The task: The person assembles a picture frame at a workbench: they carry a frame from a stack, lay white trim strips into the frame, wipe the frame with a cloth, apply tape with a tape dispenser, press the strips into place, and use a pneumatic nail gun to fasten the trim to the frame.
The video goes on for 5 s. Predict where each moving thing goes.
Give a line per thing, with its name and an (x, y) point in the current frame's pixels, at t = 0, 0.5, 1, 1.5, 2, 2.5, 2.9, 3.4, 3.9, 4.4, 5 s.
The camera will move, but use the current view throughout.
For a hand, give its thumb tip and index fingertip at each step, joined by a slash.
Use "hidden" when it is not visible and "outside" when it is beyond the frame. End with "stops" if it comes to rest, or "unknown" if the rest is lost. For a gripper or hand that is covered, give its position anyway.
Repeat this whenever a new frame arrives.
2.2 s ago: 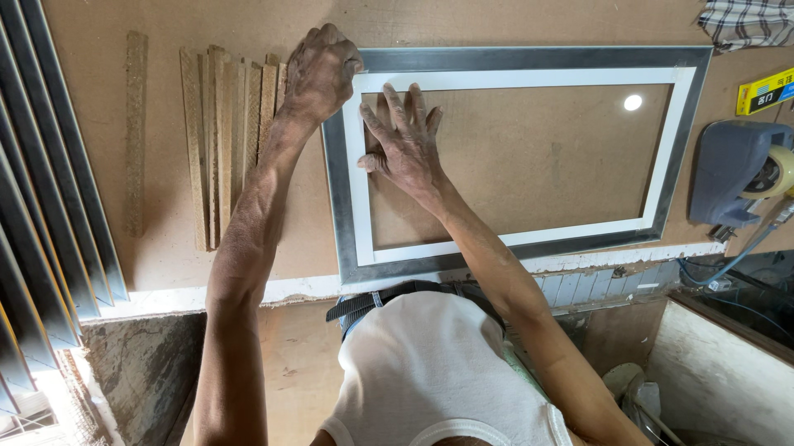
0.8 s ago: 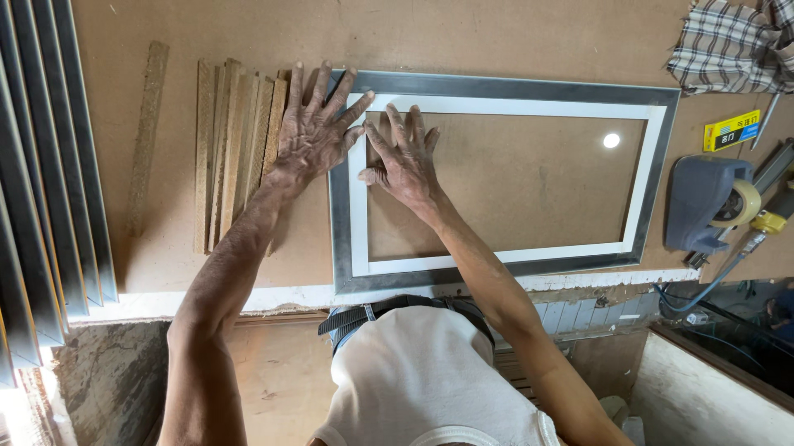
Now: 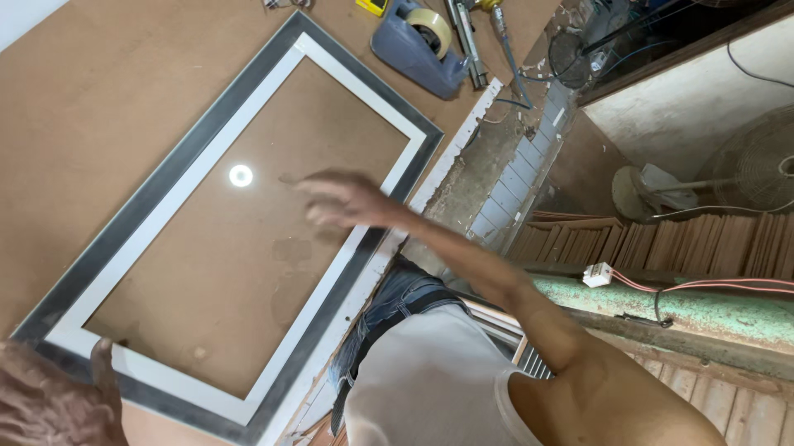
left hand: (114, 351)/(20, 356) (354, 226)/(338, 215) (428, 125)/(435, 89) (434, 119)/(438, 86) (440, 118)/(428, 94) (338, 194)/(334, 192) (257, 400)/(248, 417) (255, 373)/(219, 414) (246, 382)/outside (253, 387)/(262, 379) (256, 378)/(262, 375)
right hand: (317, 217)/(303, 184) (443, 86)/(437, 88) (450, 105)/(441, 98) (446, 106)/(445, 106) (473, 94)/(455, 93) (347, 166)/(321, 187) (246, 316)/(211, 333) (267, 330)/(222, 365) (272, 355)/(209, 389) (270, 358)/(206, 386) (272, 340)/(249, 367)

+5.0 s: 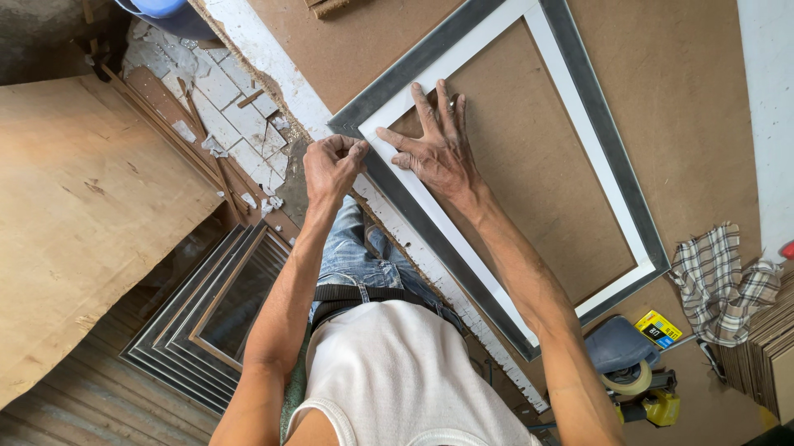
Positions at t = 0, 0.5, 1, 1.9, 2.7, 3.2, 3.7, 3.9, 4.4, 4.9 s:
left hand: (367, 140)/(364, 144) (373, 136)/(370, 143) (320, 131)/(301, 116) (311, 134)/(298, 117) (345, 108)/(340, 89) (585, 260)/(603, 256) (560, 253)/(614, 226) (538, 266)/(608, 229) (486, 318)/(546, 286) (500, 329)/(546, 294)
right hand: (390, 162)/(376, 133) (376, 145)/(380, 132) (379, 134)/(389, 125) (377, 135)/(392, 114) (468, 232)/(483, 223) (501, 362)/(506, 359) (497, 381)/(504, 378) (495, 375)/(500, 373) (484, 371)/(490, 367) (497, 359)/(503, 356)

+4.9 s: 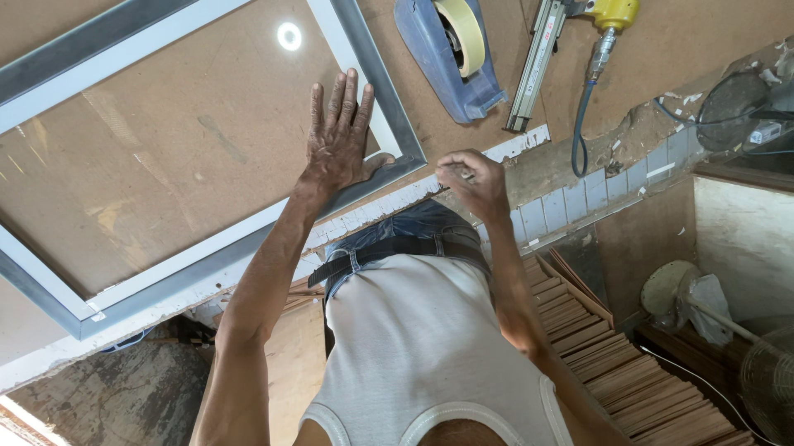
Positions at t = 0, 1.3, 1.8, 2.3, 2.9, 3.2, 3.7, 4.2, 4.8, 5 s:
yellow pneumatic nail gun: (595, 19) (595, 19) (595, 19) (595, 19) (595, 19) (595, 19) (595, 19) (595, 19) outside outside
left hand: (401, 159)/(370, 82) (377, 17)/outside (380, 11)/outside (421, 182)/(417, 137) (342, 272)/(328, 262) (214, 286)/(201, 280) (212, 203)/(210, 194) (435, 142)/(428, 112) (422, 71)/(415, 37) (411, 17)/outside
right hand: (439, 172)/(440, 161) (396, 140)/(400, 125) (391, 138)/(395, 124) (418, 186)/(418, 166) (445, 143)/(439, 129) (384, 150)/(378, 140) (491, 158)/(496, 142) outside outside (619, 9)/outside

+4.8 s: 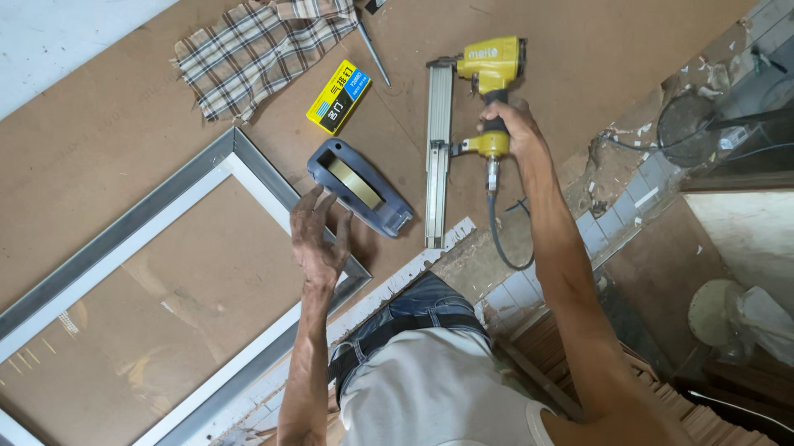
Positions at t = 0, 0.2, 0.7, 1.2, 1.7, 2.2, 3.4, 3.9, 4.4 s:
yellow pneumatic nail gun: (481, 102) (494, 116) (513, 94) (507, 94) (508, 95) (511, 93) (514, 119) stops
yellow and blue box of nails: (339, 97) (339, 97) (336, 87) (332, 108) (336, 118) (332, 116) (345, 109) stops
left hand: (347, 216)/(332, 196) (325, 183)/(312, 166) (326, 123)/(348, 68) (341, 122)/(332, 71) (325, 112)/(314, 70) (322, 121)/(309, 108) (455, 109)/(451, 103) (459, 110)/(455, 103) (464, 123)/(462, 107)
right hand: (486, 110)/(480, 98) (501, 122)/(491, 106) (510, 94)/(502, 81) (498, 100)/(491, 88) (499, 103)/(493, 92) (500, 100)/(494, 89) (511, 133)/(503, 128) (503, 141)/(495, 134) (510, 138)/(490, 114)

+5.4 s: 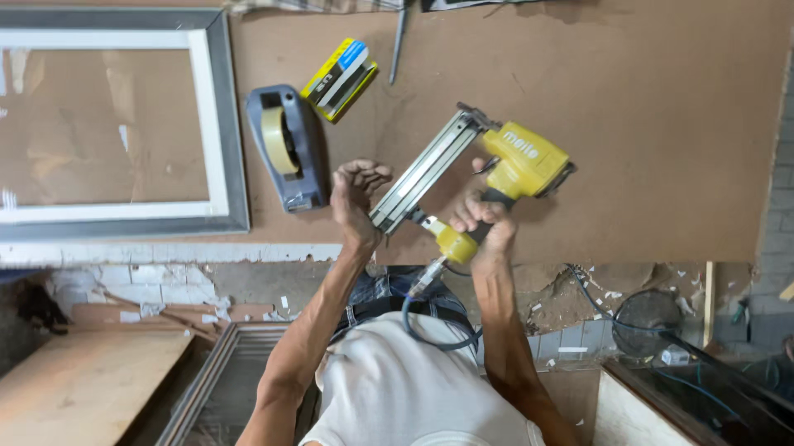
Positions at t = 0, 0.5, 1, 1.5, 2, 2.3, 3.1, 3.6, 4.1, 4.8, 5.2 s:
yellow pneumatic nail gun: (494, 180) (524, 140) (439, 186) (434, 195) stops
long thin wooden strip: hidden hidden hidden hidden hidden hidden (137, 327) (52, 305) (32, 384) outside outside
long thin wooden strip: hidden hidden hidden hidden hidden hidden (144, 344) (91, 366) (42, 389) outside outside
left hand: (334, 172)/(367, 164) (348, 154)/(370, 147) (359, 253)/(381, 254) (193, 306)/(206, 295) (155, 366)/(161, 363) (160, 362)/(169, 360) (178, 351)/(176, 356) (139, 367)/(150, 358) (103, 397)/(109, 382) (43, 302)/(30, 288) (15, 201)/(14, 190)
right hand: (484, 214)/(478, 166) (504, 191)/(505, 127) (473, 206)/(437, 176) (305, 270)/(287, 244) (140, 296)/(129, 291) (126, 296)/(125, 292) (180, 347)/(181, 334) (108, 333)/(110, 335) (73, 376)/(84, 372) (1, 260)/outside outside

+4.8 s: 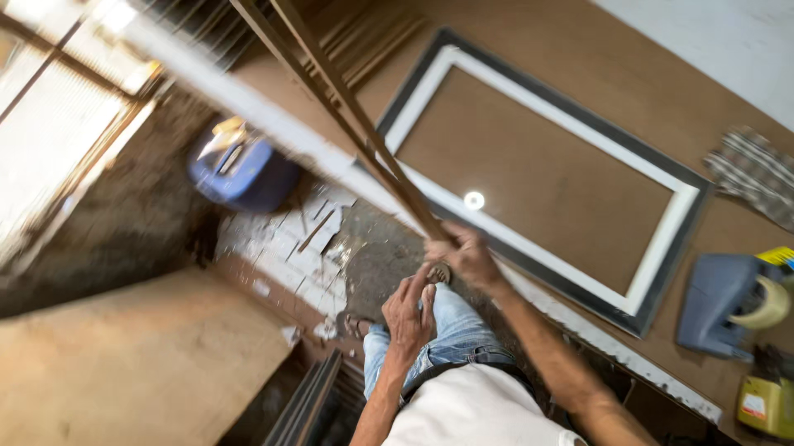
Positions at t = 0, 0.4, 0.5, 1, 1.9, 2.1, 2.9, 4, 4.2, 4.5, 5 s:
yellow pneumatic nail gun: (763, 399) (763, 399) (763, 399) (763, 399) (769, 443) outside (723, 384) (651, 272) (653, 267) (654, 265) (640, 265)
long thin wooden strip: (335, 118) (561, 77) (576, 72) (523, 133) (504, 154) (509, 146) (545, 155) (510, 155) (507, 156) stops
long thin wooden strip: (357, 114) (582, 59) (597, 49) (604, 87) stops
left hand: (428, 289)/(420, 270) (478, 215)/(480, 208) (494, 202)/(497, 194) (552, 139)/(566, 136) (523, 152)/(534, 146) (528, 149)/(542, 142) (552, 146)/(564, 139) (592, 183)/(596, 179) (591, 184)/(595, 181) stops
right hand: (433, 244)/(425, 231) (649, 132)/(655, 130) (672, 112)/(671, 102) (661, 210)/(678, 193) outside outside outside (655, 275)/(665, 276) (655, 267)/(665, 265) (657, 267)/(667, 268) (644, 269)/(653, 269)

